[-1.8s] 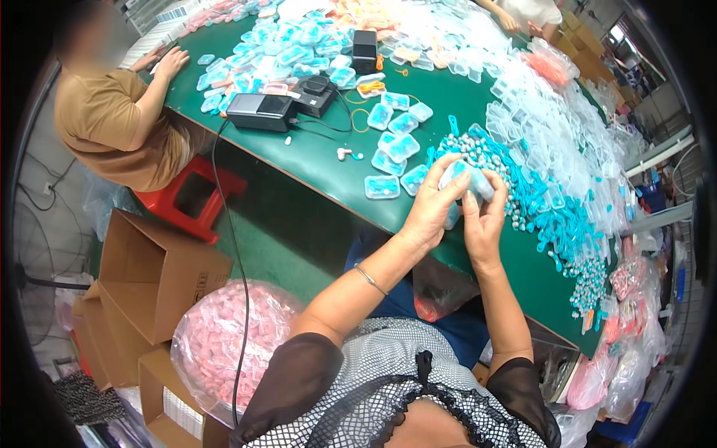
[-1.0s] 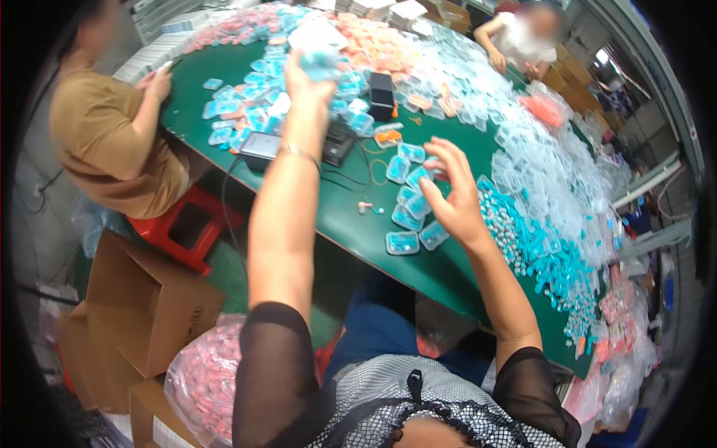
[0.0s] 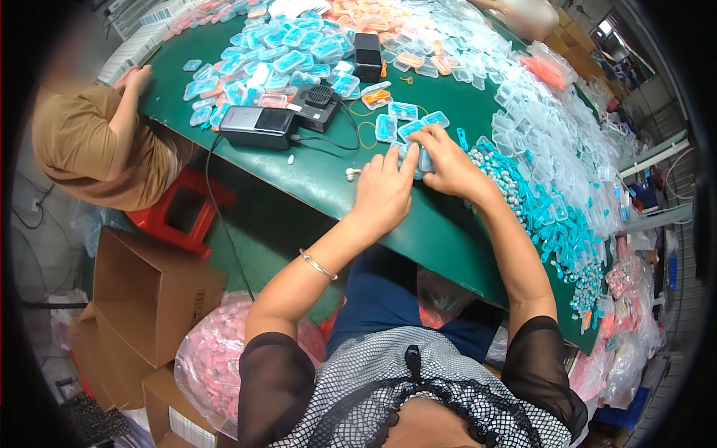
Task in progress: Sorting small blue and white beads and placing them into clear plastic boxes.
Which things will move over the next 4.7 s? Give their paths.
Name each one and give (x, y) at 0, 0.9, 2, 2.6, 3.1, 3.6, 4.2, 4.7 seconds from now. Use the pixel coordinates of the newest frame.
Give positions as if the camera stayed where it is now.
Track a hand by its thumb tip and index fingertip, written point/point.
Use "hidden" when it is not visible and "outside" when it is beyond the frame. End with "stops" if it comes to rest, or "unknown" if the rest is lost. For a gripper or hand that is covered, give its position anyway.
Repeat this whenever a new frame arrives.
bunch of clear boxes with blue contents: (412, 157) (388, 118) hidden hidden hidden hidden hidden hidden
bunch of clear boxes with blue contents: (406, 121) (406, 121) (406, 121) (408, 127) (428, 130) (406, 73) hidden hidden
clear box with blue contents: (394, 209) (394, 209) (408, 190) (433, 118) (437, 131) hidden hidden hidden
left hand: (397, 190)/(410, 147) (391, 111)/(387, 91) (370, 62)/(367, 44) (386, 143)/(385, 122) (410, 124)/(417, 105) (417, 67)/(412, 61) (283, 8)/(256, 12) (505, 211)/(510, 196)
right hand: (426, 171)/(413, 137) (398, 116)/(389, 102) (415, 207)/(404, 178) (436, 135)/(426, 112) (438, 146)/(431, 122) (411, 83)/(413, 72) (341, 29)/(342, 3) (475, 248)/(470, 242)

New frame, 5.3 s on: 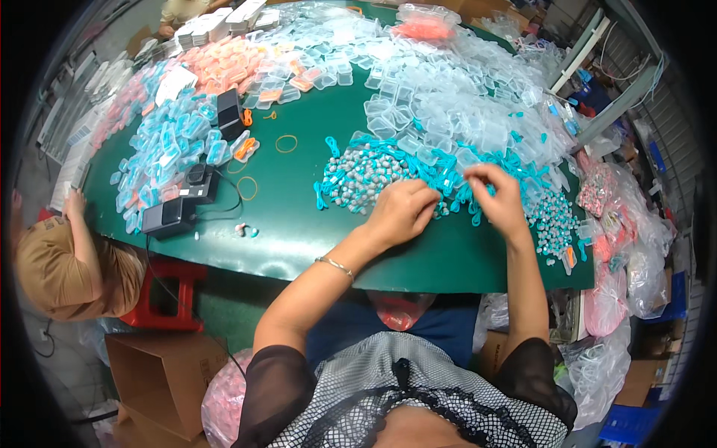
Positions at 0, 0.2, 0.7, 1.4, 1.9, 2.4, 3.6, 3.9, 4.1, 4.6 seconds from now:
heap of empty clear boxes: (443, 87) (443, 87) (421, 79) (426, 100) (390, 75) (399, 96) (352, 96) (353, 112) (367, 105) (389, 124)
left hand: (433, 205)/(436, 199) (435, 226)/(440, 220) (447, 266)/(447, 261) (475, 286)/(472, 285) (498, 255)/(500, 263) (525, 248)/(528, 256) (527, 232)/(533, 236) (528, 233)/(534, 236) (515, 231)/(522, 233) (503, 274)/(503, 273)
right hand: (468, 181)/(463, 171) (448, 116)/(446, 101) (399, 57)/(411, 44) (398, 85)/(394, 82) (346, 23)/(357, 16) (384, 66)/(373, 62) (299, 39)/(292, 29) (297, 55)/(287, 42) (333, 57)/(318, 47) (373, 81)/(364, 71)

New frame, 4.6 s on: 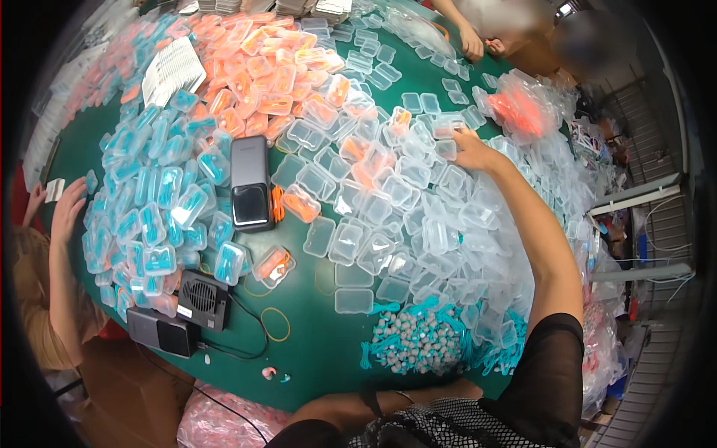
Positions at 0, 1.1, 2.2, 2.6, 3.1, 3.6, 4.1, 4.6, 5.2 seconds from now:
heap of empty clear boxes: (431, 202) (444, 181) stops
coiled teal cord: hidden hidden hidden hidden hidden hidden hidden (489, 360) (451, 395)
blue and white earplug bead: hidden hidden hidden hidden (517, 387) (460, 442) stops
left hand: (482, 393)/(482, 390) (464, 398)/(464, 395) (433, 365)/(441, 360) (433, 357)/(438, 355) (430, 381)/(431, 374) (437, 393)/(435, 389) (434, 395)/(444, 381) (434, 399)/(445, 387) (433, 402)/(442, 388)
right hand: (442, 157)/(434, 134) (508, 203)/(502, 189) (443, 399)/(451, 393) (460, 401)/(465, 399) (508, 359)/(511, 358) (450, 395)/(451, 395) (456, 392)/(455, 392) (487, 366)/(489, 365) (457, 397)/(464, 395)

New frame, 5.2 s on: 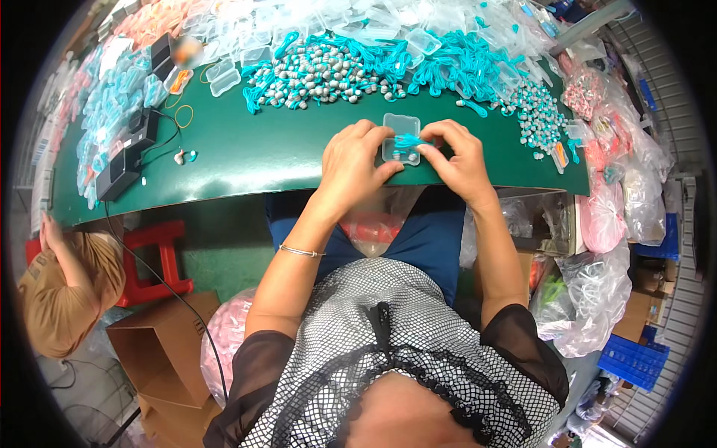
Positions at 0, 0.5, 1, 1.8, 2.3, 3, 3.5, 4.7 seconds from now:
clear hinged plastic box: (401, 140) (401, 141) (401, 152) (400, 152) (393, 154) (337, 150) (301, 148) (301, 148)
clear hinged plastic box: hidden hidden hidden hidden hidden (430, 103) (426, 139) (427, 135)
coiled teal cord: (408, 141) (402, 147) (399, 151) (400, 152) hidden hidden (298, 146) (298, 146)
left hand: (397, 167)/(390, 136) (396, 166)/(390, 136) (394, 165)/(381, 139) (383, 181)/(379, 145) (383, 162)/(383, 145) (350, 130)/(350, 117) (384, 98)/(379, 96) (427, 157)/(423, 153)
right hand: (422, 146)/(426, 136) (420, 131)/(416, 114) (422, 151)/(421, 140) (413, 169)/(413, 157) (400, 160)/(398, 143) (433, 118)/(442, 112) (413, 156)/(425, 149) (440, 153)/(443, 149)

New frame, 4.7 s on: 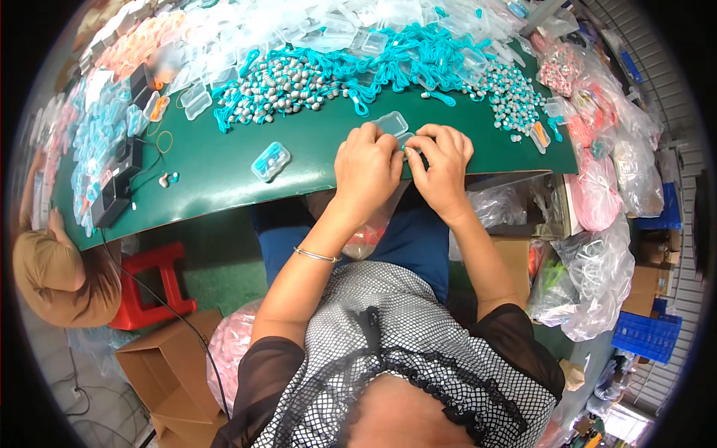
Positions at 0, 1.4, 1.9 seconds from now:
clear hinged plastic box: (394, 132) (394, 148) (401, 156)
pair of blue and white earplug beads: (404, 148) (399, 164) hidden
left hand: (397, 154)/(392, 150) (390, 175)/(384, 144) (392, 164)/(389, 143)
right hand: (409, 148)/(412, 144) (409, 134)/(405, 117) (402, 163)/(403, 146)

